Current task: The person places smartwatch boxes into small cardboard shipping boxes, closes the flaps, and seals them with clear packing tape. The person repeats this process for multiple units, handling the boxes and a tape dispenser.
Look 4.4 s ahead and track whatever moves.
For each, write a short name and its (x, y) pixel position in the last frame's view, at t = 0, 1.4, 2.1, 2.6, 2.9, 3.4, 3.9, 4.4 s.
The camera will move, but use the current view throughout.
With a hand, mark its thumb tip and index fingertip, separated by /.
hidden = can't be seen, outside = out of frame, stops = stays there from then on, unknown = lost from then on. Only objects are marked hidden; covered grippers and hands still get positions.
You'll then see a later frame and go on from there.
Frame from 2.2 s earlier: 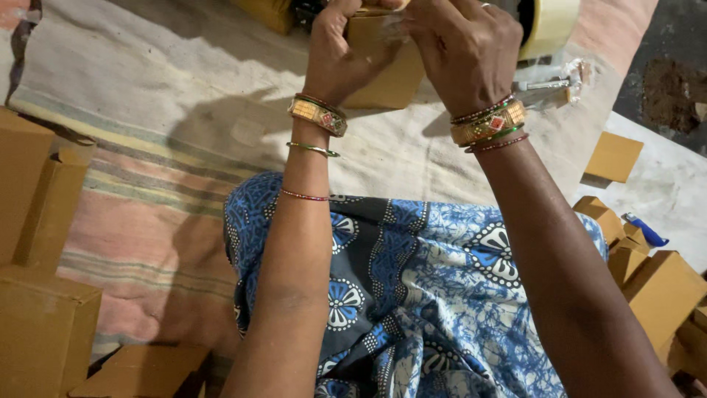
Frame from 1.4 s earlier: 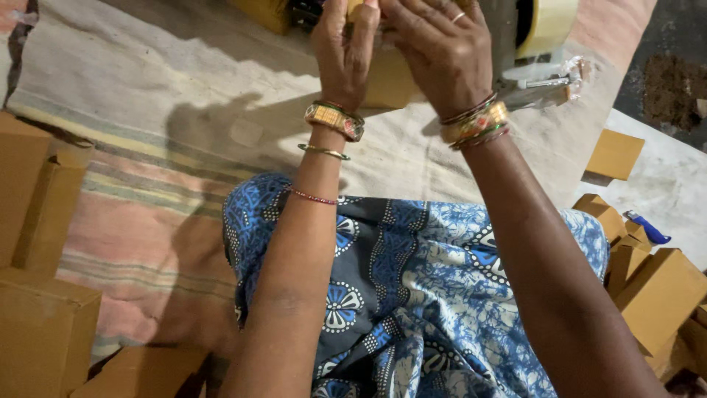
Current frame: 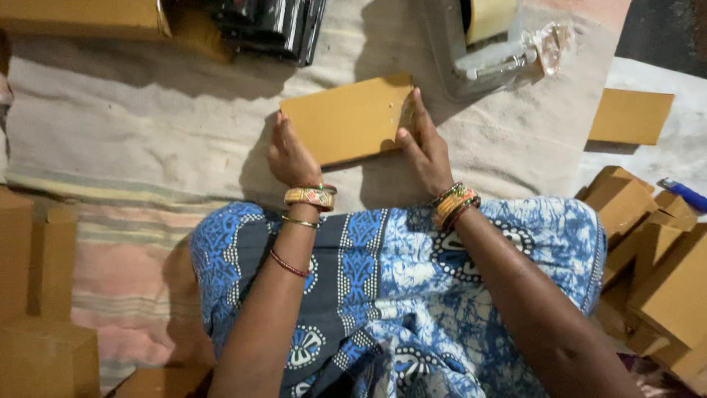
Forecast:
small brown cardboard shipping box: (348, 119) (366, 157) (380, 117) (374, 118) (373, 92) (345, 91) (373, 114) (370, 123)
left hand: (284, 120)/(282, 111) (298, 135)/(315, 146) (275, 97)/(303, 96) (264, 103)/(294, 96) (282, 113)/(300, 119) (299, 82)/(306, 86) (321, 124)/(294, 116) (307, 132)/(301, 128)
right hand: (403, 132)/(422, 91) (411, 153)/(431, 119) (318, 169)/(318, 117) (445, 119)/(447, 97) (476, 129)/(460, 113) (381, 125)/(399, 87) (602, 146)/(598, 136) (445, 144)/(448, 114)

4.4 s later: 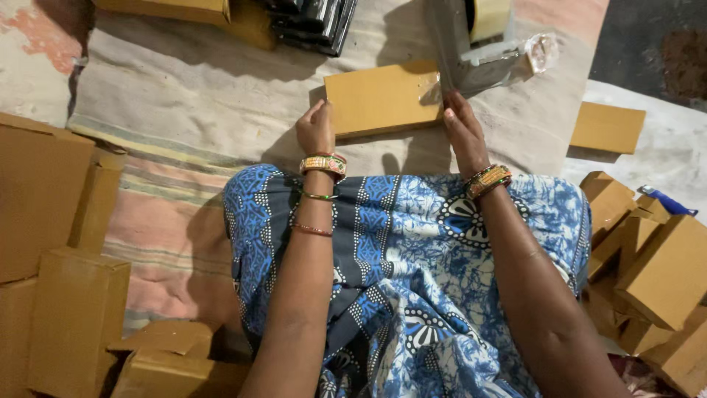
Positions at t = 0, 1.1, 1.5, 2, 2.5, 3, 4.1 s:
small brown cardboard shipping box: (383, 99) (410, 115) (671, 150) (596, 151) stops
left hand: (327, 102)/(321, 102) (336, 84)/(339, 92) (341, 75)/(342, 79) (335, 71)/(335, 75) (279, 55)/(284, 58) (263, 62)/(270, 63) (385, 97)/(389, 94)
right hand: (449, 111)/(452, 90) (460, 117)/(453, 121) (691, 198)/(675, 191) (619, 195)/(612, 205) (492, 76)/(501, 58) (318, 56)/(315, 38) (394, 140)/(416, 97)

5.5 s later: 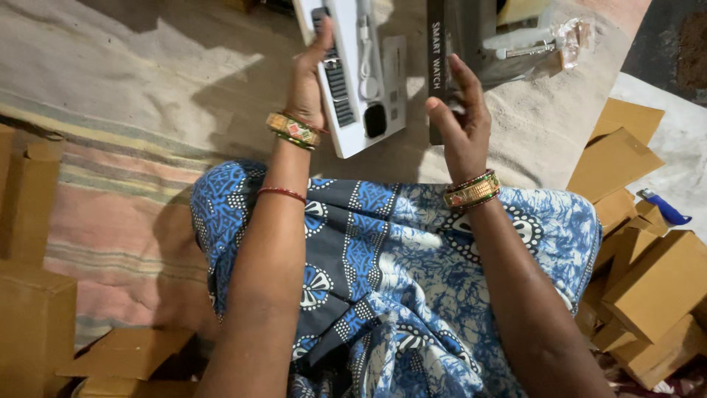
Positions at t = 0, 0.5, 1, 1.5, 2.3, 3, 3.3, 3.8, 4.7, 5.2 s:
black smartwatch box lid: (444, 69) (419, 81) stops
white smartwatch box tray: (348, 72) (376, 75) (325, 42) (288, 19) (330, 43) (376, 81) (372, 84) (358, 54) (363, 58) (277, 25)
smartwatch body: (376, 119) (391, 123) (407, 126) (403, 129) (403, 110) (374, 144) (375, 150) (385, 110) (378, 122) (331, 80)
black watch straps: (335, 75) (393, 82) (449, 88) (435, 90) (446, 99) (436, 96) (414, 95) (441, 111) (415, 126) (450, 103)
white charging cable: (367, 61) (393, 67) (419, 73) (412, 77) (391, 87) stops
left hand: (323, 20)/(360, 27) (393, 45)/(384, 4) (324, 5)/outside outside outside (366, 27)/(403, 57) (362, 28)/(390, 49) (321, 5)/(387, 13) (319, 10)/(387, 15) outside
right hand: (424, 103)/(451, 59) (460, 91)/(429, 64) (468, 87)/(428, 73) (420, 124)/(396, 110) (412, 116)/(402, 106) (384, 152)/(382, 141) (392, 147)/(387, 125) (411, 114)/(413, 109) (386, 127)/(404, 113) (438, 107)/(462, 78)

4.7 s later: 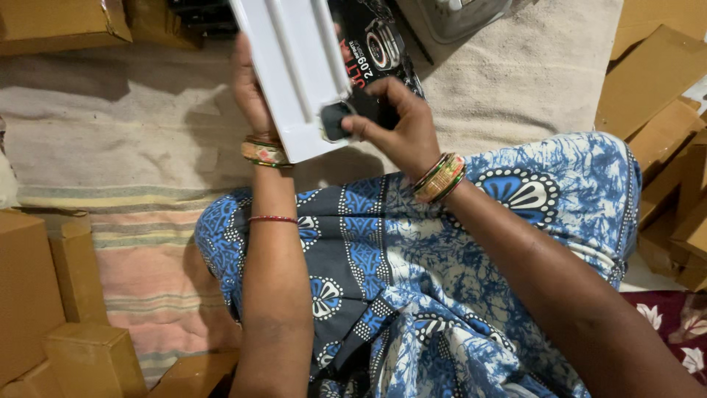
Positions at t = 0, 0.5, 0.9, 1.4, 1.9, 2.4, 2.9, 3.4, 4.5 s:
black smartwatch box lid: (376, 57) (376, 57) (376, 57) (376, 57) (376, 57) (376, 57) (376, 57) (391, 43) (230, 110)
white smartwatch box tray: (296, 66) (214, 64) (243, 64) (358, 75) (363, 69) (371, 76) (251, 65) (267, 73) (339, 75)
smartwatch body: (337, 122) (283, 94) (301, 99) (401, 128) (370, 109) (338, 89) (304, 67) (314, 74) (379, 119)
black watch straps: (381, 111) (417, 71) (433, 51) (369, 52) (347, 72) (337, 80) (227, 71) (239, 74) (318, 77)
white charging cable: (327, 88) (327, 88) (327, 88) (327, 88) (327, 88) (327, 88) (327, 88) (327, 88) (336, 56)
left hand: (230, 42)/(307, 13) (152, 66)/(197, 6) (168, 56)/(233, 6) (314, 64)/(340, 59) (326, 75)/(342, 60) (322, 63)/(354, 60) (172, 77)/(207, 39) (178, 78)/(211, 50) (269, 64)/(310, 45)
right hand: (351, 121)/(367, 100) (408, 79)/(420, 40) (423, 56)/(435, 27) (367, 74)/(396, 43) (351, 90)/(373, 73) (346, 90)/(364, 68) (386, 92)/(399, 56) (381, 119)/(362, 73) (359, 77)/(356, 66)

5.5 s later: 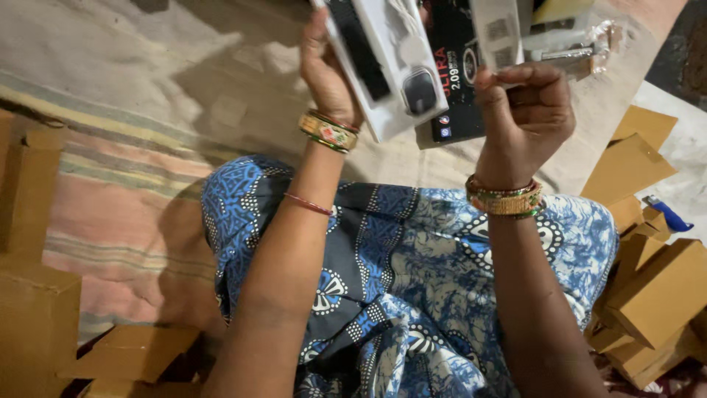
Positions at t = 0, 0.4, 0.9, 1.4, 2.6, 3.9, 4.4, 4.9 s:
black smartwatch box lid: (455, 72) (455, 72) (464, 55) (406, 60) (429, 56) (683, 52) (623, 41) (649, 120)
white smartwatch box tray: (381, 57) (410, 69) (365, 52) (359, 59) hidden hidden hidden hidden
smartwatch body: (419, 92) (450, 101) (405, 82) hidden hidden hidden hidden hidden
black watch straps: (359, 50) (392, 99) hidden hidden hidden hidden hidden hidden
white charging cable: (408, 31) (442, 50) (392, 24) hidden hidden hidden hidden hidden
white paper leaflet: (497, 33) (404, 51) (352, 45) hidden hidden hidden hidden hidden
small brown cardboard shipping box: hidden hidden hidden hidden hidden (450, 72) (423, 52) (393, 71)
left hand: (315, 13)/(357, 4) (347, 21)/(393, 10) (291, 10)/(325, 4) (337, 21)/(374, 12) outside (489, 91)/(520, 40) (451, 61)/(429, 17) (504, 74)/outside
right hand: (484, 79)/(503, 77) (430, 101)/(457, 60) (431, 116)/(491, 53) (380, 134)/(419, 56) (447, 100)/(455, 89) (589, 86)/(650, 66) (594, 87)/(671, 54) (692, 164)/outside

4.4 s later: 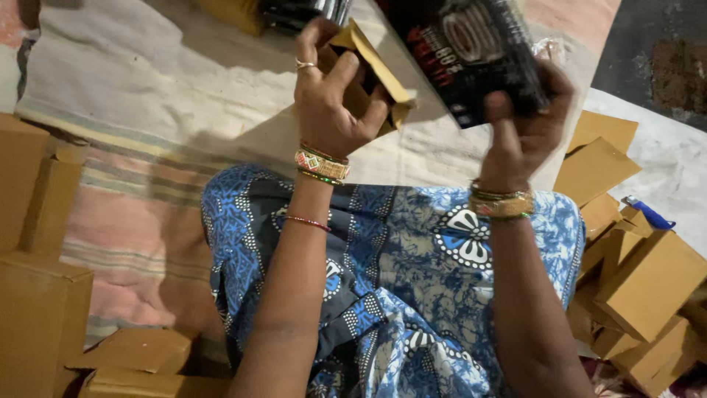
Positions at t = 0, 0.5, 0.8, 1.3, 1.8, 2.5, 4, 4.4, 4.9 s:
black smartwatch box lid: (464, 46) (484, 66) (488, 74) (438, 55) (396, 70) (350, 87) (367, 90) (367, 89) (375, 93)
small brown cardboard shipping box: (365, 80) (344, 96) (351, 94) (348, 97) (342, 86) (350, 97) (370, 94) stops
left hand: (386, 85)/(365, 56) (428, 93)/(330, 17) (431, 95)/(346, 11) (432, 102)/(347, 17) (396, 98)/(318, 16) (334, 54)/(305, 35) (347, 49)/(348, 40) (345, 47)/(346, 39) (363, 56)/(361, 44)
right hand: (495, 98)/(541, 71) (546, 130)/(605, 74) (561, 118)/(589, 60) (498, 21)/(502, 6) unknown

